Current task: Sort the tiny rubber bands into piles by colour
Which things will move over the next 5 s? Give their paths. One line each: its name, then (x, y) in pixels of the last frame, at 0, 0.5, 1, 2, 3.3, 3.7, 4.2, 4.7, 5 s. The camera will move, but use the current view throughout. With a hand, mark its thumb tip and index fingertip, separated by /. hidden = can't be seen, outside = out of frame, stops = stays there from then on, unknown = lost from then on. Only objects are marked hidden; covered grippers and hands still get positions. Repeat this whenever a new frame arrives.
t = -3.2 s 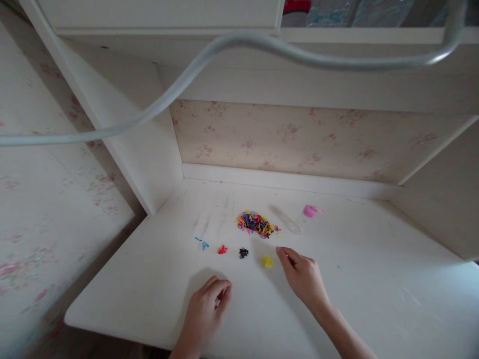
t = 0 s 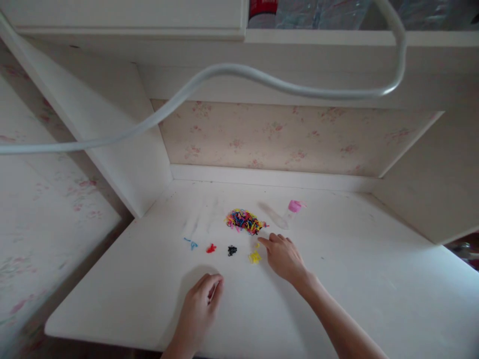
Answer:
yellow rubber band: (257, 243) (254, 253) hidden hidden hidden hidden hidden hidden hidden
red rubber band: hidden hidden (265, 225) (266, 225) (232, 263) (230, 266) (210, 247) (211, 249) hidden
red rubber band: hidden hidden (266, 225) (268, 224) (235, 262) (235, 264) (241, 280) (241, 280) (234, 270)
left hand: (222, 284)/(226, 282) (222, 284)/(226, 286) (221, 285)/(226, 285) (221, 285)/(227, 285) (231, 264)/(237, 266) (226, 266)/(232, 268) (208, 252)/(210, 250) (206, 254)/(209, 251) (207, 272)/(211, 272)
right hand: (270, 246)/(258, 241) (263, 250)/(254, 253) (270, 229)/(268, 224) (271, 223)/(269, 227) (237, 257)/(240, 273) (241, 262)/(241, 276) (248, 286)/(243, 287) (249, 284)/(243, 286) (241, 274)/(235, 276)

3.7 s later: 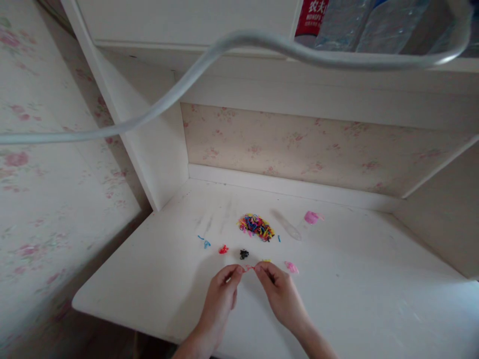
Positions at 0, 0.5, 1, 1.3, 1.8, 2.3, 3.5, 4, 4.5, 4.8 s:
red rubber band: (245, 268) (225, 247) (225, 250) hidden hidden hidden hidden hidden hidden hidden
red rubber band: (251, 267) (254, 284) (254, 285) (248, 274) (226, 251) hidden hidden hidden hidden hidden
left hand: (243, 267)/(247, 271) (223, 252)/(224, 251) (221, 254)/(223, 252) (221, 272)/(224, 273) (222, 268)/(226, 258) (226, 269)/(230, 261) (221, 281)/(224, 277) stops
right hand: (258, 265)/(256, 280) (262, 291)/(256, 292) (262, 289)/(255, 290) (256, 278)/(249, 279) (232, 251)/(232, 260) (262, 286)/(255, 287) (268, 274)/(261, 283) (273, 243)/(272, 239) (274, 240)/(272, 242) (281, 234)/(278, 239)

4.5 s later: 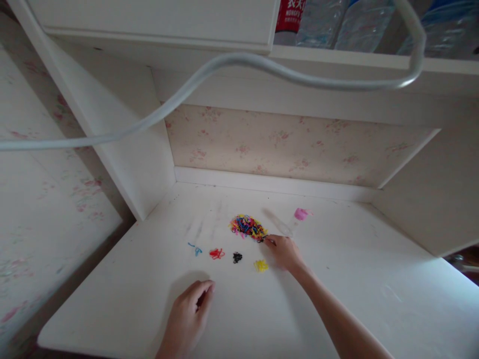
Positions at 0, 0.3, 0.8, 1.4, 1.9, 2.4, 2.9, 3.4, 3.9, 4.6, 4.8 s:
red rubber band: (263, 237) (268, 235) (239, 250) (219, 254) hidden hidden hidden hidden hidden hidden hidden
red rubber band: hidden hidden hidden hidden hidden hidden hidden (260, 230) (246, 231) (218, 252) hidden
left hand: (212, 289)/(217, 285) (213, 290)/(217, 286) (214, 289)/(219, 286) (213, 289)/(217, 291) (217, 290)/(221, 290) (258, 250)/(258, 250) (264, 237)/(262, 240) (261, 229)/(261, 234) (245, 230)/(242, 231) (213, 260)/(217, 252) (206, 270)/(208, 262)
right hand: (267, 240)/(265, 243) (273, 234)/(271, 239) (245, 250)/(243, 256) (227, 257)/(228, 265) (289, 281)/(284, 282) (309, 286)/(302, 289) (310, 285)/(300, 291) (308, 285)/(299, 289) (307, 286)/(299, 291) (304, 288)/(298, 293) (303, 288)/(298, 292)

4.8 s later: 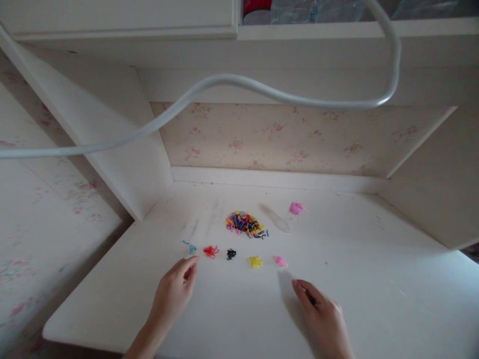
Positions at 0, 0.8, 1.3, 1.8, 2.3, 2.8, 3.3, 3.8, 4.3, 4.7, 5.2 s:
pink rubber band: hidden hidden (239, 232) (253, 238) (288, 264) stops
pink rubber band: hidden hidden hidden hidden hidden hidden (231, 227) (238, 231) (281, 261) hidden hidden
left hand: (197, 267)/(200, 260) (189, 282)/(193, 276) (187, 282)/(192, 276) (188, 284)/(192, 277) (193, 286)/(196, 282) (226, 248)/(226, 249) (233, 229)/(229, 231) (239, 236)/(239, 235) (278, 262)/(276, 267) (235, 248)/(237, 249) (185, 278)/(187, 277)
right hand: (295, 284)/(293, 288) (252, 252)/(250, 256) (237, 234)/(241, 238) (255, 243)/(255, 246) (293, 269)/(288, 269) (297, 267)/(292, 268) (296, 266)/(291, 268) (298, 265)/(292, 267) (307, 262)/(301, 265) (301, 267)/(295, 269) (296, 264)/(293, 264)

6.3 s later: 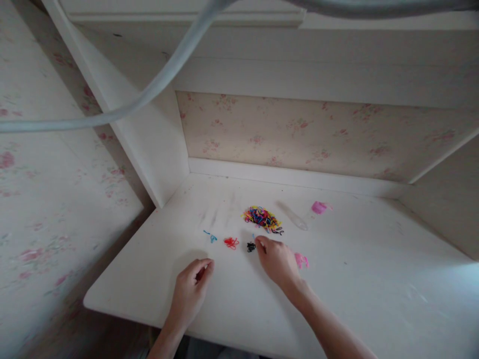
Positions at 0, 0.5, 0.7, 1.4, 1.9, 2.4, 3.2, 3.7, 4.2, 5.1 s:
blue rubber band: (254, 237) (209, 238) (212, 239) hidden hidden hidden hidden hidden hidden hidden
blue rubber band: hidden hidden hidden hidden hidden hidden (254, 217) (211, 235) (210, 254) (208, 235)
left hand: (212, 265)/(214, 263) (209, 266)/(212, 263) (208, 263)/(211, 261) (215, 250)/(213, 242) (249, 242)/(249, 245) (263, 221)/(261, 223) (253, 217)/(254, 218) (210, 240)/(211, 238) (212, 260)/(210, 262) (206, 238)/(209, 237)
right hand: (260, 241)/(259, 246) (214, 241)/(215, 245) (223, 247)/(222, 253) (275, 307)/(267, 306) (283, 310)/(272, 307) (279, 307)/(270, 306) (280, 303)/(272, 302) unknown

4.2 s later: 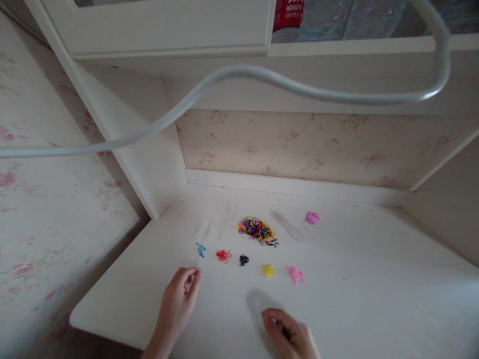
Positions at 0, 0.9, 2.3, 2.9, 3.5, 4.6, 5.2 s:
blue rubber band: (199, 268) (199, 248) hidden hidden hidden hidden hidden
blue rubber band: hidden hidden (253, 249) (199, 250) hidden hidden hidden
yellow rubber band: hidden hidden hidden hidden hidden (262, 238) (265, 265)
left hand: (200, 275)/(199, 277) (197, 251)/(200, 250) (205, 293)/(206, 282) (200, 293)/(205, 293) (208, 289)/(212, 287) (261, 237)/(259, 240) (263, 264)/(265, 269)
right hand: (266, 318)/(261, 323) (267, 255)/(262, 260) (256, 248)/(253, 256) (211, 243)/(211, 250) (311, 275)/(306, 274) (311, 280)/(303, 282) (308, 277)/(300, 280)

